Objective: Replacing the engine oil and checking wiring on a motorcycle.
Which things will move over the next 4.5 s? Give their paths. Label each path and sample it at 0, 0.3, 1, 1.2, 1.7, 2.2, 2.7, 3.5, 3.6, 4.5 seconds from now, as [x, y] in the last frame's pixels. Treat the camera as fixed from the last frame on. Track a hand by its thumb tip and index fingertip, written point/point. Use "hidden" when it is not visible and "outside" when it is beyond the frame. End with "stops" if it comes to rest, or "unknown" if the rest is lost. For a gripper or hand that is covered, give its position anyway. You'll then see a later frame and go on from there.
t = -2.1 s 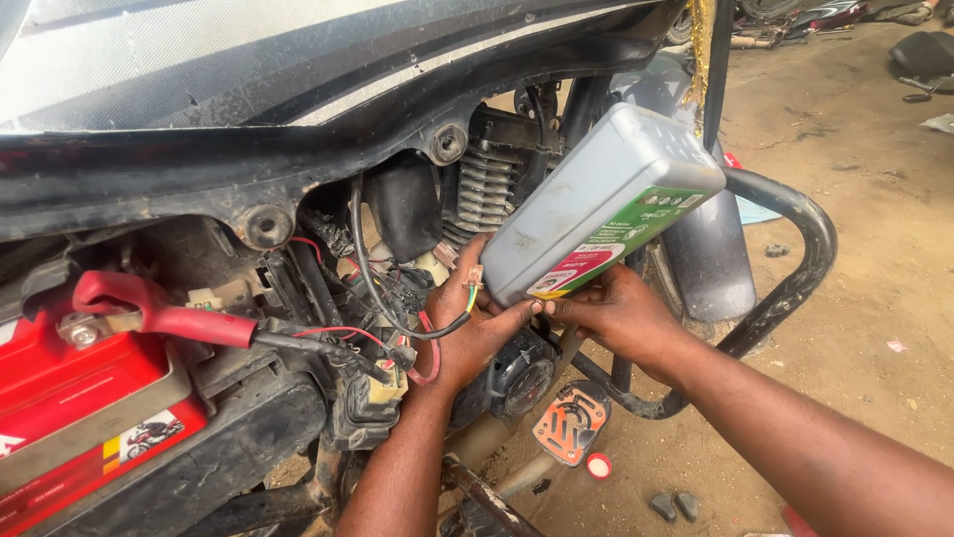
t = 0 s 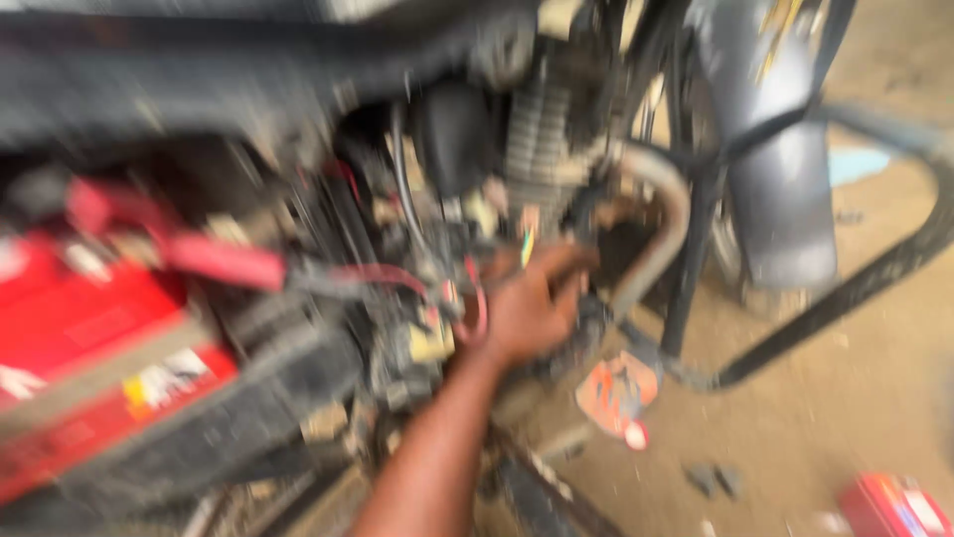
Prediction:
light blue-grey rag: hidden hidden [594, 361] [579, 353] [587, 354] [579, 325] [577, 325] [577, 365] [576, 376] [579, 358]
black oil filler cap with dipstick: hidden hidden hidden [588, 182] [609, 276] [680, 158] [590, 237] stops
left hand: [584, 282]/[595, 260] [614, 342]/[617, 319] [581, 339]/[571, 316] [555, 317]/[545, 297] [598, 332]/[580, 286] [585, 323]/[566, 272] [593, 319]/[574, 282] [598, 306]/[583, 276] [599, 305]/[586, 276] [601, 303]/[594, 278]

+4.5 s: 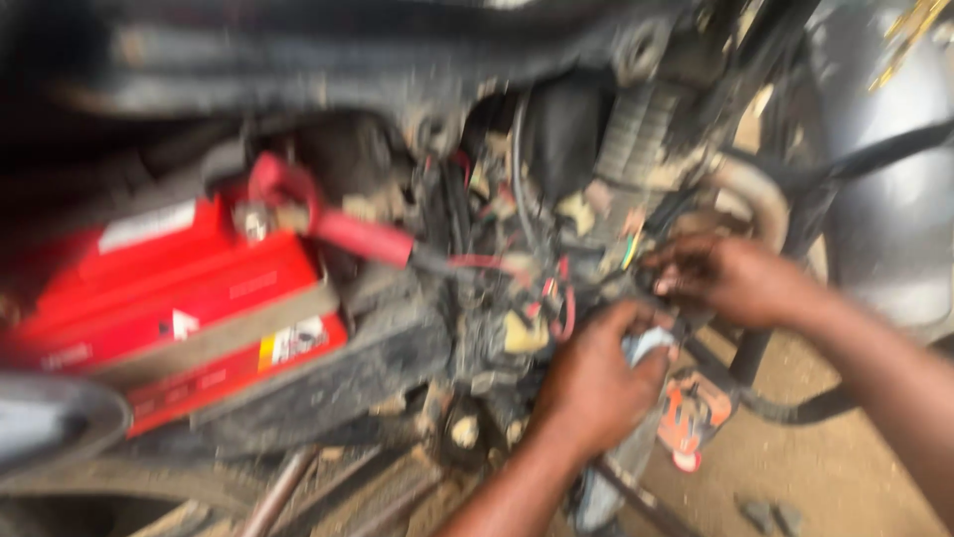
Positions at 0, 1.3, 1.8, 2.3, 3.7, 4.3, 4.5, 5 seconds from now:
light blue-grey rag: [638, 403] [659, 341] [661, 338] [651, 341] [653, 356] [653, 358] [649, 395] [650, 410]
left hand: [669, 349]/[661, 321] [671, 340]/[675, 319] [669, 344]/[674, 325] [664, 347]/[667, 332] [671, 356]/[676, 339] [669, 352]/[673, 333] [672, 352]/[678, 331] [657, 326]/[655, 304]
right hand: [660, 268]/[655, 262] [765, 459]/[770, 472] unknown

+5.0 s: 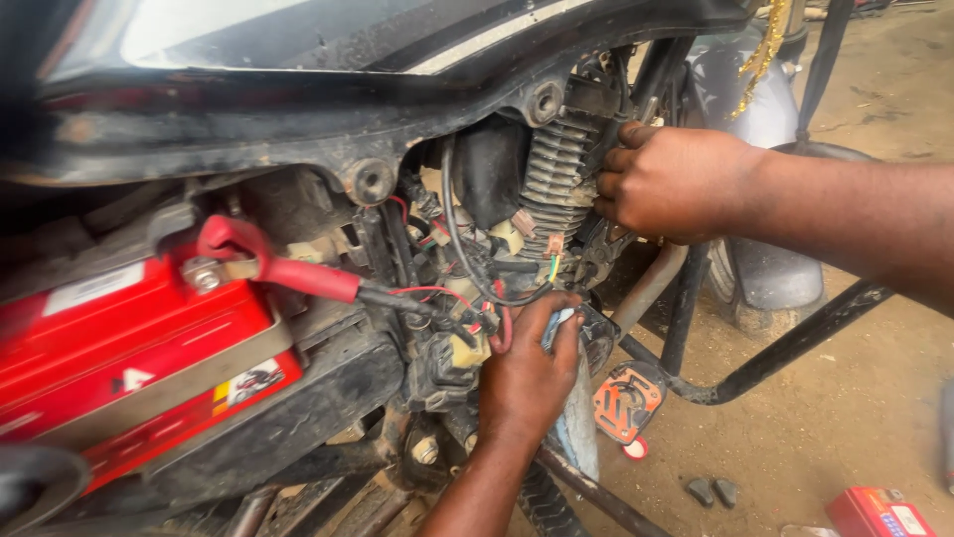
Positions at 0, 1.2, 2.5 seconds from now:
light blue-grey rag: [575, 400] [566, 395] [545, 399]
left hand: [575, 321]/[571, 302] [553, 317]/[552, 290] [551, 302]/[555, 278]
right hand: [645, 207]/[605, 199] [621, 217]/[620, 208] outside

